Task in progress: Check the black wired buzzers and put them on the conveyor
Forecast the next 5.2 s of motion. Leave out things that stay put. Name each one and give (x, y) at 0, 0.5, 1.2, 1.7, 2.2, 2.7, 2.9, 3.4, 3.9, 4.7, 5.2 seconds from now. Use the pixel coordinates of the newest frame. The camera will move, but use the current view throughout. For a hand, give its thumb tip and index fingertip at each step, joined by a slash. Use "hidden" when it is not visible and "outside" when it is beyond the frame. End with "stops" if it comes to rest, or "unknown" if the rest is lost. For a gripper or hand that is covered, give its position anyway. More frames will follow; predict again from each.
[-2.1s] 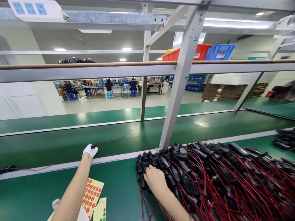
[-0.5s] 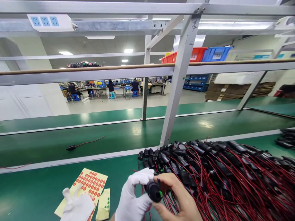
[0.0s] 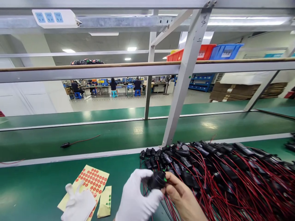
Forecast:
black wired buzzer: (158, 180) (107, 130) (43, 144) stops
black wired buzzer: hidden hidden (140, 157) (148, 191) (151, 189) (155, 171) (153, 176) (156, 185) (157, 186) (113, 136) (76, 155)
left hand: (161, 189)/(153, 178) (108, 127)/(110, 127) (133, 158)/(136, 159) (154, 200)/(151, 186) (160, 196)/(148, 183) (141, 172)/(149, 188) (144, 174)/(152, 189) (157, 186)/(155, 177) (160, 198)/(151, 171) (108, 131)/(109, 132) (116, 145)/(119, 145)
right hand: (165, 183)/(156, 180) (163, 172)/(162, 177) (152, 171)/(147, 160) (161, 189)/(152, 179) (162, 184)/(162, 193) (160, 169)/(157, 176) (163, 169)/(154, 174) (160, 201)/(158, 181) (157, 191)/(154, 179) (152, 168)/(151, 170) (137, 153)/(139, 149)

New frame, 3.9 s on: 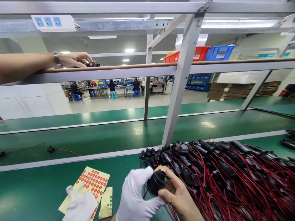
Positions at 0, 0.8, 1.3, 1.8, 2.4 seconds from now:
black wired buzzer: (157, 182) (113, 137) (78, 155) stops
black wired buzzer: hidden hidden hidden (146, 170) (152, 178)
left hand: (161, 196)/(151, 170) (108, 132)/(108, 133) (116, 146)/(119, 145) (150, 177)/(154, 169) (152, 181)/(164, 188)
right hand: (157, 189)/(155, 178) (152, 168)/(151, 170) (137, 154)/(138, 150) (151, 179)/(149, 159) (161, 185)/(156, 172)

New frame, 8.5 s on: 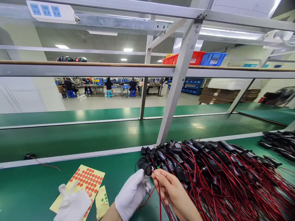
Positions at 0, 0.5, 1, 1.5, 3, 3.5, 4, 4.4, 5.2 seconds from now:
black wired buzzer: hidden (131, 167) (99, 151) hidden hidden (120, 137) (105, 138) (64, 144) (64, 144)
left hand: (144, 168)/(152, 171) (129, 154)/(132, 154) (97, 142)/(103, 139) (126, 156)/(132, 159) (142, 176)/(146, 171) (123, 135)/(125, 136) (106, 131)/(109, 131) (123, 157)/(126, 154) (149, 168)/(149, 164)
right hand: (153, 170)/(151, 179) (139, 164)/(137, 169) (152, 193)/(152, 197) (143, 189)/(140, 187) (160, 189)/(151, 181) (152, 177)/(150, 170) (148, 161)/(150, 165) (162, 164)/(163, 170) (151, 169)/(154, 176)

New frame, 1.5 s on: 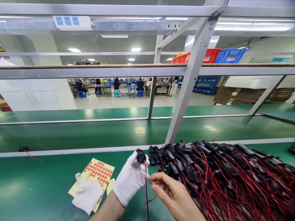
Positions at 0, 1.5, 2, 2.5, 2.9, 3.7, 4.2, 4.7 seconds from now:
black wired buzzer: (141, 157) (167, 153) (134, 131) (117, 134) (89, 134) stops
black wired buzzer: hidden hidden hidden hidden hidden (153, 166) (153, 169) (157, 171)
left hand: (135, 152)/(142, 154) (152, 170)/(156, 166) (132, 132)/(135, 134) (116, 129)/(118, 128) (132, 153)/(135, 151) (158, 165)/(158, 161) (148, 157)/(156, 169) (164, 172)/(161, 167)
right hand: (153, 182)/(149, 181) (169, 183)/(160, 176) (161, 173)/(160, 166) (157, 160)/(158, 164) (171, 163)/(172, 169) (160, 165)/(163, 172) unknown

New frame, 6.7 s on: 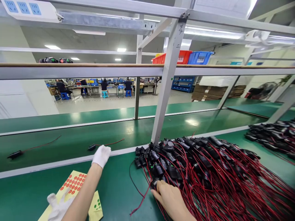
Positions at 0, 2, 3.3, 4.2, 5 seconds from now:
black wired buzzer: (154, 184) (150, 198) (50, 152) stops
left hand: (107, 144)/(110, 144) (156, 205)/(156, 182) (108, 142)/(111, 142) (139, 177)/(146, 165) (135, 172)/(149, 172)
right hand: (153, 183)/(160, 193) (156, 203)/(156, 183) (154, 156)/(157, 160) (144, 177)/(150, 192) unknown

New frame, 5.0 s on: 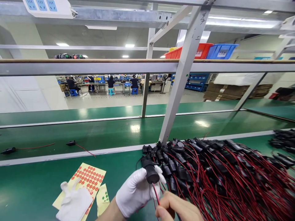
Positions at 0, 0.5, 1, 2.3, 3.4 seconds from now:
black wired buzzer: (150, 170) (162, 188) (165, 182) (102, 134) (102, 134)
left hand: (147, 170)/(161, 171) (162, 191)/(166, 178) (168, 194)/(162, 167) (122, 140)/(124, 139) (159, 186)/(171, 185)

